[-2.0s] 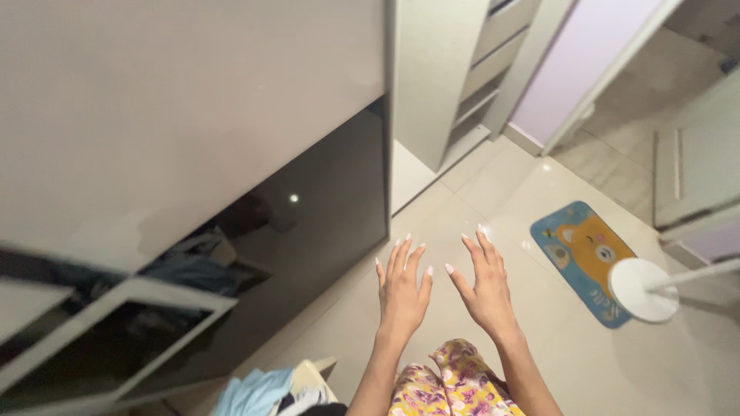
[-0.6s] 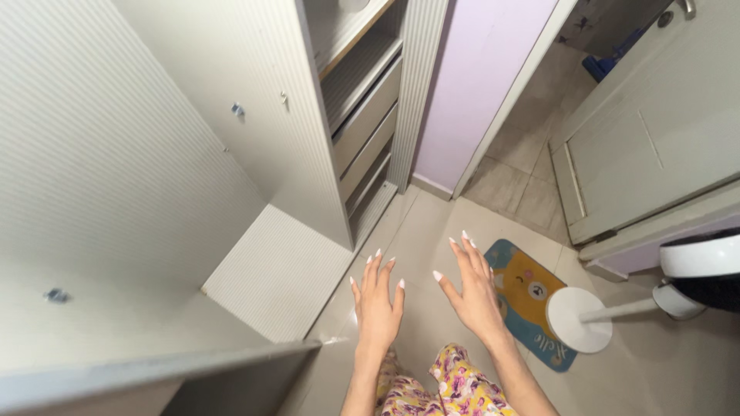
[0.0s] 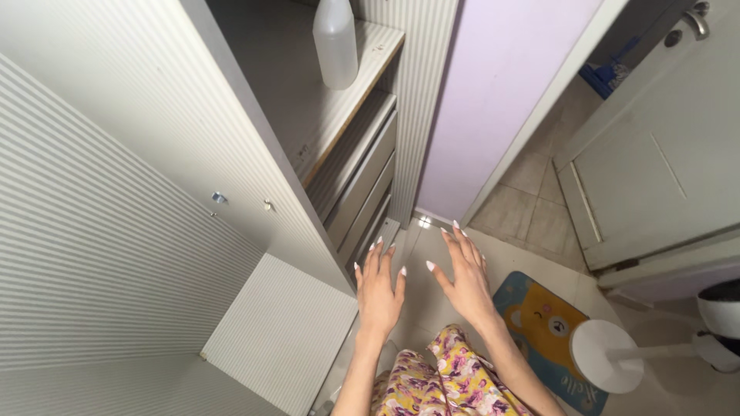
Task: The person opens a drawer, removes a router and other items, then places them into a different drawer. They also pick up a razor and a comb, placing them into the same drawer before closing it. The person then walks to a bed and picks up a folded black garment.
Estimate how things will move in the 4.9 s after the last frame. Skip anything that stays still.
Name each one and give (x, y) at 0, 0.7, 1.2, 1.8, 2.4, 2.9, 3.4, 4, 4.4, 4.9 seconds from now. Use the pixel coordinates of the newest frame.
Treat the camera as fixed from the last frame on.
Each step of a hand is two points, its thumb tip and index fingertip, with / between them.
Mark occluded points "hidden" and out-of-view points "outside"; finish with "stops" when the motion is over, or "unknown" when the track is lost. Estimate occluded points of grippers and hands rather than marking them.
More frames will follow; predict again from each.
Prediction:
white drawer with striped bottom: (362, 183) (362, 183) (362, 183) (364, 178) (370, 177) (377, 178) (388, 182) (399, 193) (410, 197) (410, 200)
left hand: (401, 274)/(390, 248) (387, 202)/(368, 184) (383, 189)/(359, 177) (376, 190)/(350, 180) (384, 194)/(360, 184) (388, 192)/(365, 194) (412, 204)/(394, 205) (373, 231)/(352, 224) (387, 246)/(359, 240) (371, 265)/(346, 243)
right hand: (433, 267)/(446, 231) (397, 187)/(397, 156) (393, 175)/(381, 149) (383, 168)/(369, 149) (389, 171)/(375, 151) (403, 166)/(390, 152) (420, 165)/(412, 160) (408, 153)/(399, 130) (426, 160)/(418, 137) (430, 147)/(407, 136)

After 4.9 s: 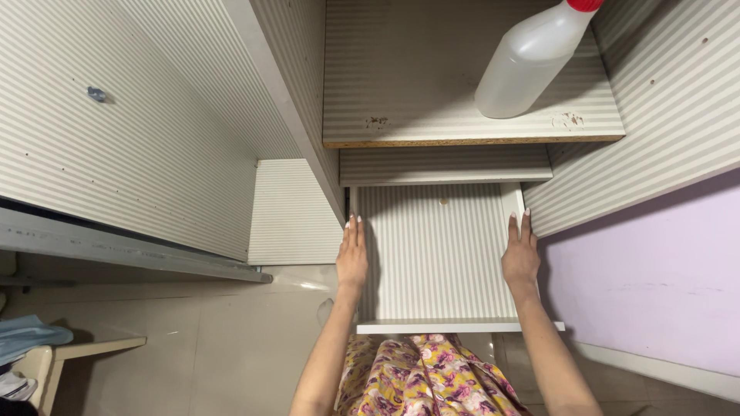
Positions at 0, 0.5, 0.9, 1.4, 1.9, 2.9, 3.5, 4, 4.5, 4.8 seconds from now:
white drawer with striped bottom: (442, 257) (440, 270) (441, 277) (441, 278) (440, 278) (432, 271) stops
left hand: (351, 253)/(357, 218) (365, 278)/(358, 242) (366, 287)/(359, 252) (350, 265)/(364, 231) (346, 272)/(368, 238) (374, 269)/(367, 243) (325, 275)/(315, 251) (211, 315)/(198, 292) (95, 369)/(76, 350) (29, 403)/(5, 389)
right hand: (516, 248)/(513, 216) (502, 264)/(516, 239) (502, 273)/(517, 247) (502, 251)/(503, 227) (510, 255)/(508, 238) (456, 263)/(470, 237) (352, 274)/(362, 239) (236, 311)/(244, 272) (114, 358)/(111, 319) (41, 385)/(29, 348)

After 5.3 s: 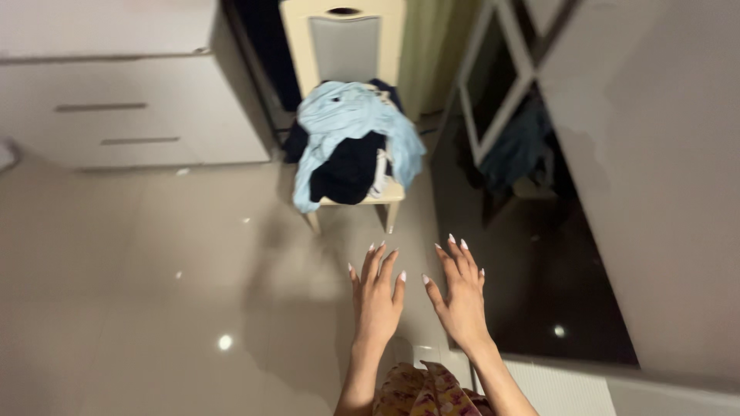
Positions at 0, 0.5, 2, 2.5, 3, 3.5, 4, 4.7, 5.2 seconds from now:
left hand: (402, 275)/(394, 252) (282, 278)/(262, 264) outside outside outside outside outside outside outside
right hand: (425, 280)/(438, 248) (307, 265)/(298, 233) outside outside outside outside outside outside outside

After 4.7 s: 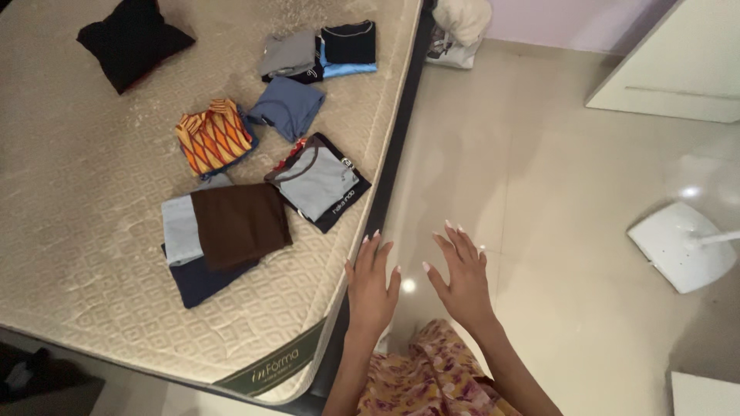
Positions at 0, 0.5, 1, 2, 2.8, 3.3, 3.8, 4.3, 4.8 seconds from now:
left hand: (395, 270)/(388, 243) (405, 157)/(396, 136) (410, 89)/(397, 73) (363, 16)/(353, 5) (346, 34)/(332, 27) (349, 50)/(330, 35) (351, 37)/(333, 38) (348, 35)/(337, 50) (344, 23)/(331, 18)
right hand: (427, 266)/(435, 236) (435, 151)/(439, 125) (437, 78)/(437, 55) (388, 0)/outside (367, 30)/(361, 15) (365, 45)/(361, 26) (364, 41)/(369, 28) (363, 38)/(369, 26) (367, 37)/(365, 22)

